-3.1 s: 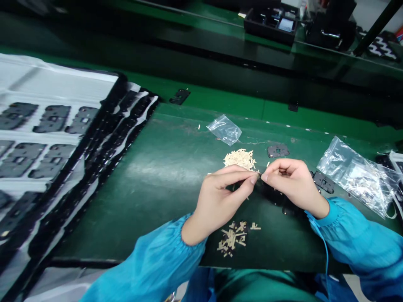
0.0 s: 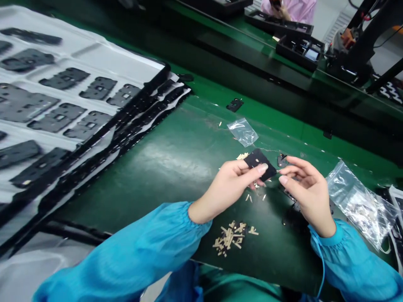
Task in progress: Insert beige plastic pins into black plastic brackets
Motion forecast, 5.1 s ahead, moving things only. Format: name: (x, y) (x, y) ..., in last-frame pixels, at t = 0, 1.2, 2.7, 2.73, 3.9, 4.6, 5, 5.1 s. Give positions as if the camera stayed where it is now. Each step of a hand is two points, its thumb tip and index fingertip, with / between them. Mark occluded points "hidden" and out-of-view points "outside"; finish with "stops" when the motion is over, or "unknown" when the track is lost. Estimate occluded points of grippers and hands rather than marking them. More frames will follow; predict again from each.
black plastic bracket: (260, 164) (267, 176) (264, 177) (264, 177) (264, 180) (263, 180) (266, 179) (266, 184)
small flexible strip with beige backing: (282, 157) (268, 195) (274, 188) (274, 188) (274, 190) (275, 189) hidden hidden
left hand: (269, 170)/(266, 179) (270, 182)/(266, 196) (271, 183)/(272, 191) (271, 183)/(272, 191) (272, 184)/(276, 187) (273, 185)/(277, 184) (276, 183)/(269, 188) (275, 183)/(269, 190)
right hand: (280, 178)/(284, 162) (266, 200)/(271, 199) (273, 192)/(280, 192) (273, 192)/(280, 192) (273, 192)/(278, 195) (271, 194)/(278, 191) (269, 198)/(276, 201) (273, 200)/(275, 204)

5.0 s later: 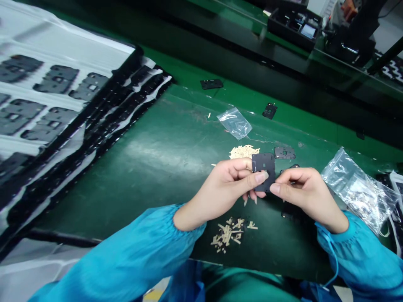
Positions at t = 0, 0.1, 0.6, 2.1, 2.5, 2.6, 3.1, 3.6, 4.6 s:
black plastic bracket: (263, 172) (264, 177) (263, 169) (316, 130) stops
black plastic bracket: (269, 111) (269, 111) (269, 111) (269, 111) (269, 111) (269, 111) (269, 111) (300, 120) (290, 156)
small flexible strip with beige backing: hidden hidden hidden (260, 227) (263, 208) (263, 207) (255, 192) (248, 179) (251, 187)
left hand: (273, 177)/(266, 183) (271, 178)/(266, 184) (271, 170)/(260, 180) (257, 227)/(260, 233) (259, 211)/(263, 216) (259, 210)/(262, 215) unknown
right hand: (265, 194)/(274, 196) (270, 196)/(274, 198) (264, 184)/(270, 184) (266, 226)/(267, 227) (259, 207)/(265, 209) (258, 205)/(265, 206) (258, 175)/(264, 177) (294, 118)/(303, 123) (254, 187)/(257, 193)

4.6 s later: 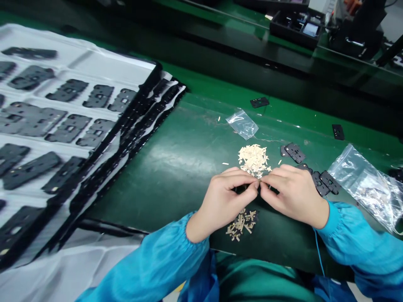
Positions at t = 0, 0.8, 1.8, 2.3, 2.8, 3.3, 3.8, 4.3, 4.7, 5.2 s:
black plastic bracket: (295, 153) (295, 153) (295, 153) (295, 153) (295, 153) (295, 153) (296, 153) (283, 173) (273, 174) (258, 162)
small flexible strip with beige backing: (259, 182) (258, 187) (261, 185) (257, 180) (261, 190) (255, 187) (308, 133) (282, 148) (278, 149) (274, 150)
left hand: (257, 183)/(262, 188) (255, 188)/(259, 194) (261, 192)/(260, 192) (255, 185)/(257, 188) (255, 196)/(259, 202) (251, 191)/(263, 168) (255, 180)/(264, 169) (261, 177)/(273, 158) (267, 176)/(268, 176) (266, 167)/(263, 171)
right hand: (262, 182)/(265, 188) (263, 186)/(260, 192) (263, 179)/(264, 183) (267, 181)/(263, 180) (269, 185)/(267, 192) (265, 192)/(261, 191) (299, 151)/(305, 139) (286, 177)/(284, 150) (282, 168)/(278, 152) (274, 173)/(276, 152)

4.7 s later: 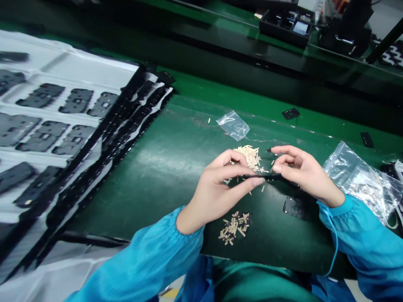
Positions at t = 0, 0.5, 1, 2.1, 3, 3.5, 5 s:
black plastic bracket: (263, 175) (248, 164) (254, 168) stops
small flexible strip with beige backing: (269, 150) (265, 151) (265, 173) (265, 176) (268, 171) stops
left hand: (258, 178)/(259, 178) (256, 169)/(254, 173) (259, 174)/(259, 180) (253, 170)/(252, 187) (249, 171)/(251, 191) stops
right hand: (273, 170)/(269, 153) (265, 174)/(267, 153) (269, 176)/(267, 177) (267, 180)/(265, 181) (273, 175)/(269, 175) stops

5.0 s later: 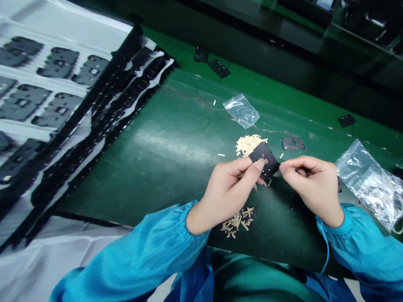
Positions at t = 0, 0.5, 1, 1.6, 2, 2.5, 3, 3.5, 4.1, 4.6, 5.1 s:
black plastic bracket: (264, 162) (264, 162) (268, 165) (264, 160) (266, 163) (267, 162) (276, 174) (274, 165) (272, 161) (314, 116) (327, 124)
left hand: (260, 164)/(261, 186) (260, 165)/(262, 188) (263, 170)/(264, 189) (258, 161)/(257, 186) (260, 164)/(260, 188) (263, 163)/(263, 183) (277, 178)/(269, 189) (274, 170)/(267, 179) (275, 164)/(270, 175) (271, 176)/(271, 164) outside
right hand: (285, 170)/(280, 172) (284, 170)/(278, 172) (283, 171)/(280, 171) (281, 170)/(282, 170) (283, 173)/(282, 173) (277, 171)/(279, 174) (278, 186)/(277, 191) (282, 171)/(278, 184) (273, 174)/(276, 172) (300, 139)/(303, 148) (261, 213)/(260, 210)

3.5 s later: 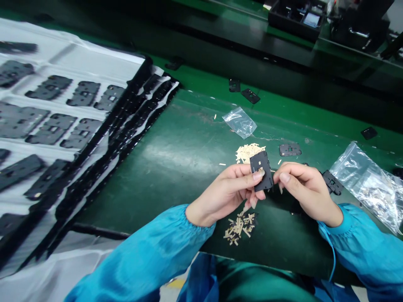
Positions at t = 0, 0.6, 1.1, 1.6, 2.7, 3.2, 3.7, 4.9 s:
black plastic bracket: (261, 171) (263, 168) (302, 124) (314, 131) stops
small flexible strip with beige backing: hidden hidden hidden hidden (260, 209) (266, 200) (264, 203) (264, 211)
left hand: (269, 176)/(264, 185) (271, 170)/(267, 180) (268, 182)/(268, 170) outside (257, 210)/(259, 215) (263, 205)/(267, 209) (260, 205)/(265, 210) (256, 216)/(261, 224)
right hand: (277, 177)/(275, 189) (270, 179)/(274, 178) (295, 145)/(299, 153) (263, 219)/(261, 217) (264, 211)/(264, 217) (269, 201)/(271, 210) (269, 206)/(270, 210) (270, 215)/(268, 222)

